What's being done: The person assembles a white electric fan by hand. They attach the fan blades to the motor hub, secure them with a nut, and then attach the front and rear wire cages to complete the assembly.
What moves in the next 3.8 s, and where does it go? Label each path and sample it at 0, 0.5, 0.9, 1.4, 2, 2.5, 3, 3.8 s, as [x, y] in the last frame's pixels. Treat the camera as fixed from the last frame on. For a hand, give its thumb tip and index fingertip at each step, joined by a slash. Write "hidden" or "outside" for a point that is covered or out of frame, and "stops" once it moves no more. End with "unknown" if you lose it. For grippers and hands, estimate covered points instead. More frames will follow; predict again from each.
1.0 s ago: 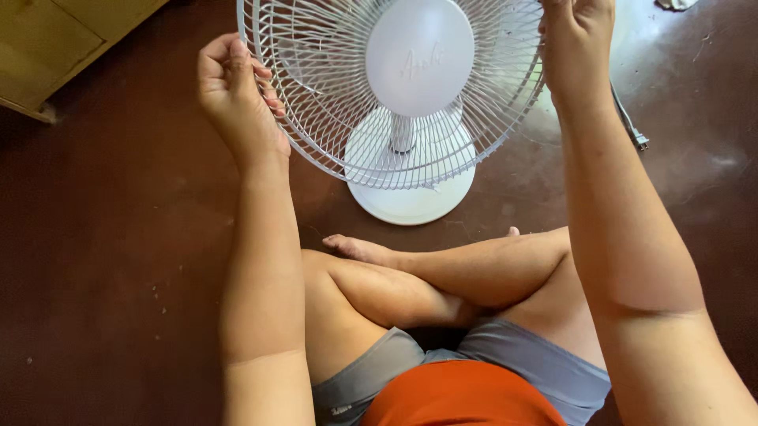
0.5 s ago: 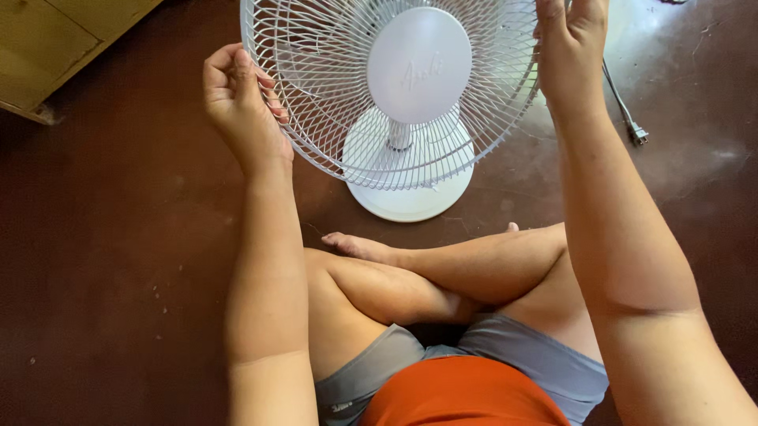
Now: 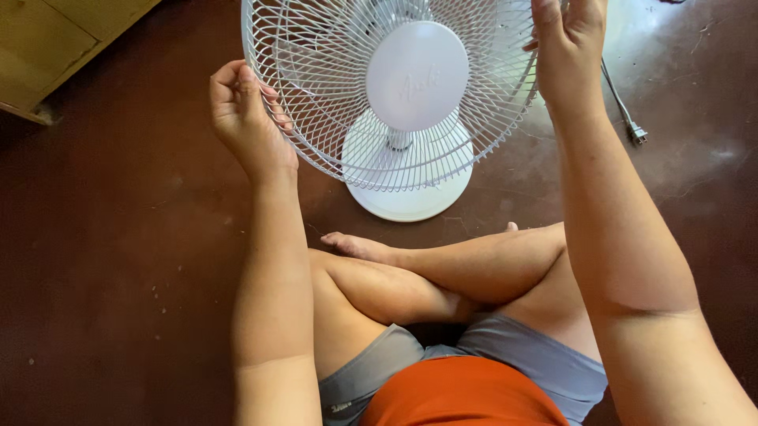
left hand: [244, 66]/[253, 69] [248, 71]/[255, 69] [254, 78]/[262, 69] [297, 94]/[265, 67] [296, 93]/[265, 67] [297, 96]/[263, 71] [292, 92]/[266, 65] [321, 136]/[264, 107]
right hand: outside [530, 15]/outside [526, 13]/outside [536, 15]/[539, 3] [538, 14]/[537, 0] [533, 10]/outside [533, 9]/[532, 1] [512, 21]/outside

